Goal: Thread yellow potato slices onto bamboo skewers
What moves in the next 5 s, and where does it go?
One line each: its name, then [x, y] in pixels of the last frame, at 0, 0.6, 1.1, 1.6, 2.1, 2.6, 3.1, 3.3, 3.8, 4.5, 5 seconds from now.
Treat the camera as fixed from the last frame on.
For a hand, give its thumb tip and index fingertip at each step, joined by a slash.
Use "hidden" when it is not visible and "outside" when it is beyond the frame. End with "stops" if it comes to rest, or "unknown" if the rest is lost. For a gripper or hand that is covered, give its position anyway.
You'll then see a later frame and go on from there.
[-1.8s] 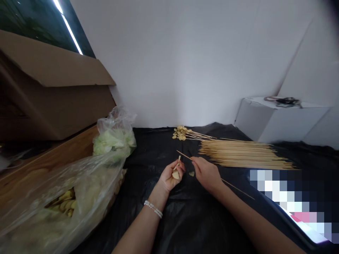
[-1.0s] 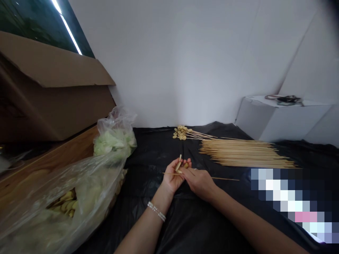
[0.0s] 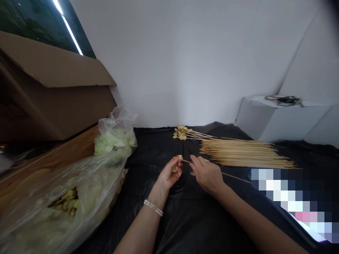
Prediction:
bamboo skewer: [215, 171] [216, 178] [217, 178] [217, 179] [218, 185] [220, 186] [220, 180] [217, 178] [219, 179] [218, 183] [220, 184]
wedge-shaped potato slice: [180, 158] [174, 154] [175, 154] [175, 155] [177, 156] [179, 156] [179, 155] [176, 155] [175, 155] [177, 156] [179, 157]
left hand: [179, 158]/[179, 156] [172, 155]/[173, 152] [172, 155]/[173, 153] [174, 155]/[173, 153] [175, 156]/[176, 155] [177, 156]/[178, 155] [177, 155]/[178, 155] [174, 154]/[176, 155] [174, 154]/[175, 155] [178, 156]/[178, 156] [180, 156]/[179, 157]
right hand: [191, 165]/[190, 157] [195, 168]/[189, 161] [194, 169]/[189, 161] [194, 168]/[188, 163] [193, 168]/[191, 171] [193, 168]/[193, 171] [193, 166]/[193, 168] [193, 166]/[192, 167] [194, 167]/[193, 170] stops

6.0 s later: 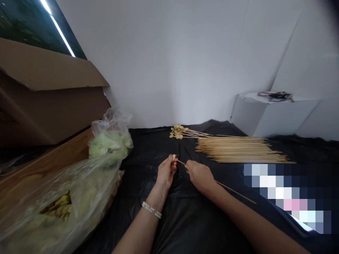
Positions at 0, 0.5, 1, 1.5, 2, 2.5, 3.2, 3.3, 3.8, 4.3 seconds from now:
bamboo skewer: [213, 180] [212, 179] [212, 180] [214, 180] [215, 181] [212, 182] [205, 174] [205, 175] [202, 174] [202, 174]
wedge-shaped potato slice: [174, 157] [172, 156] [173, 156] [175, 157] [176, 157] [179, 159] [170, 156] [170, 156] [179, 161] [182, 161]
left hand: [172, 155]/[175, 156] [171, 155]/[173, 156] [172, 155]/[174, 156] [174, 155]/[176, 157] [175, 156]/[177, 157] [179, 157]/[180, 158] [168, 154]/[168, 155] [168, 155]/[169, 155] [180, 158]/[181, 159] [182, 159]/[183, 161]

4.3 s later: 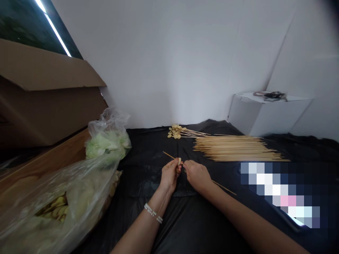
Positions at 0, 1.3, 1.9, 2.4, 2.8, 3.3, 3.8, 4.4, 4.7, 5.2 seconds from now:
bamboo skewer: [199, 173] [193, 170] [194, 169] [197, 163] [197, 163] [198, 167] [199, 168] [200, 170] stops
wedge-shaped potato slice: [180, 161] [176, 160] [177, 158] [182, 151] [181, 152] [179, 158] [178, 160] [179, 163] stops
round potato slice: hidden [181, 164] [180, 165] [183, 159] [178, 159] [159, 152] [157, 153] [158, 153] stops
small potato slice: hidden hidden hidden [173, 170] [166, 168] [159, 165] [158, 165] hidden hidden hidden
left hand: [179, 158]/[180, 160] [168, 157]/[183, 155] [170, 156]/[184, 155] [171, 158]/[175, 158] [177, 158]/[178, 157] [158, 153]/[159, 151] [156, 153]/[157, 151] [157, 153]/[158, 152] [159, 154]/[159, 154] [160, 155]/[160, 155]
right hand: [185, 166]/[185, 168] [185, 166]/[183, 164] [185, 167]/[185, 166] [187, 159]/[190, 160] [187, 159]/[187, 159] [186, 162]/[182, 162] [185, 164]/[182, 164] [185, 165]/[182, 167] stops

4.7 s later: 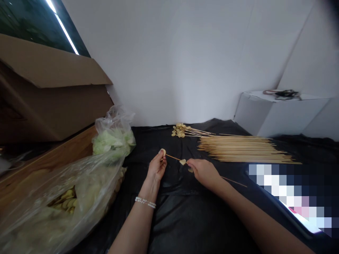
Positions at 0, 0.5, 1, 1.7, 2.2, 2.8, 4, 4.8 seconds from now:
bamboo skewer: [205, 170] [205, 171] [204, 173] [205, 176] [206, 176] stops
left hand: [163, 152]/[163, 151] [164, 153]/[164, 153] [164, 153]/[165, 152] [167, 153]/[167, 152] [168, 153]/[168, 153] [170, 154]/[170, 153] [170, 154]/[172, 154] [172, 154]/[173, 154]

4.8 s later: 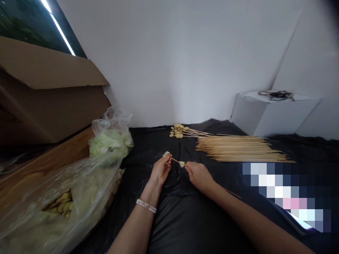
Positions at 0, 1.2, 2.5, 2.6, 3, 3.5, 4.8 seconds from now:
bamboo skewer: [204, 178] [203, 171] [202, 172] [203, 172] [202, 173] [202, 175] [196, 175]
wedge-shaped potato slice: [182, 164] [185, 157] [183, 160] [183, 160] [182, 161] [181, 164] [180, 168]
round potato slice: [167, 155] [179, 153] [176, 156] [176, 156] [176, 157] [174, 162] [177, 162]
round potato slice: hidden [173, 165] [166, 153] [164, 153] [163, 152] [158, 155] [172, 159]
small potato slice: hidden [172, 169] [164, 166] [163, 166] [163, 165] [162, 165] hidden
left hand: [170, 155]/[171, 155] [171, 154]/[177, 156] [166, 154]/[165, 153] [165, 154]/[163, 154] [163, 153]/[163, 153] [158, 155]/[160, 152] [173, 157]/[177, 159]
right hand: [187, 167]/[186, 172] [190, 161]/[188, 165] [188, 163]/[186, 167] [187, 164]/[186, 167] [187, 164]/[186, 168] stops

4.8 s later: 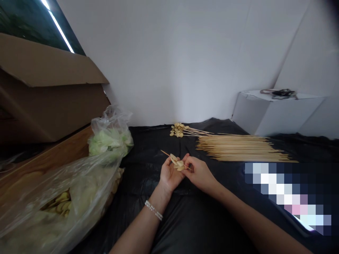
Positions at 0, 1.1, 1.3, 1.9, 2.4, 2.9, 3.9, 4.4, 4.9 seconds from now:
bamboo skewer: [197, 174] [205, 173] [205, 174] [205, 175] [206, 175] [206, 176] [205, 176] stops
wedge-shaped potato slice: [181, 167] [185, 159] [184, 162] [184, 162] [184, 163] [184, 163] [182, 164] stops
round potato slice: [177, 162] [179, 155] [177, 158] [177, 159] [178, 159] [177, 160] [175, 160] stops
round potato slice: [173, 158] [165, 163] [164, 164] [165, 163] [164, 164] [166, 165] [166, 166] [164, 166] hidden
left hand: [173, 156]/[177, 159] [164, 152]/[165, 150] [163, 152]/[164, 150] [164, 152]/[164, 150] [166, 153]/[165, 150] [169, 154]/[168, 152] [167, 154]/[167, 153] [166, 153]/[167, 152] [169, 153]/[170, 154]
right hand: [186, 170]/[187, 170] [189, 162]/[188, 168] [187, 165]/[188, 172] [187, 165]/[187, 171] [188, 166]/[188, 172] [186, 167]/[190, 175] [186, 167]/[186, 173] [190, 165]/[189, 171] [189, 166]/[188, 171]

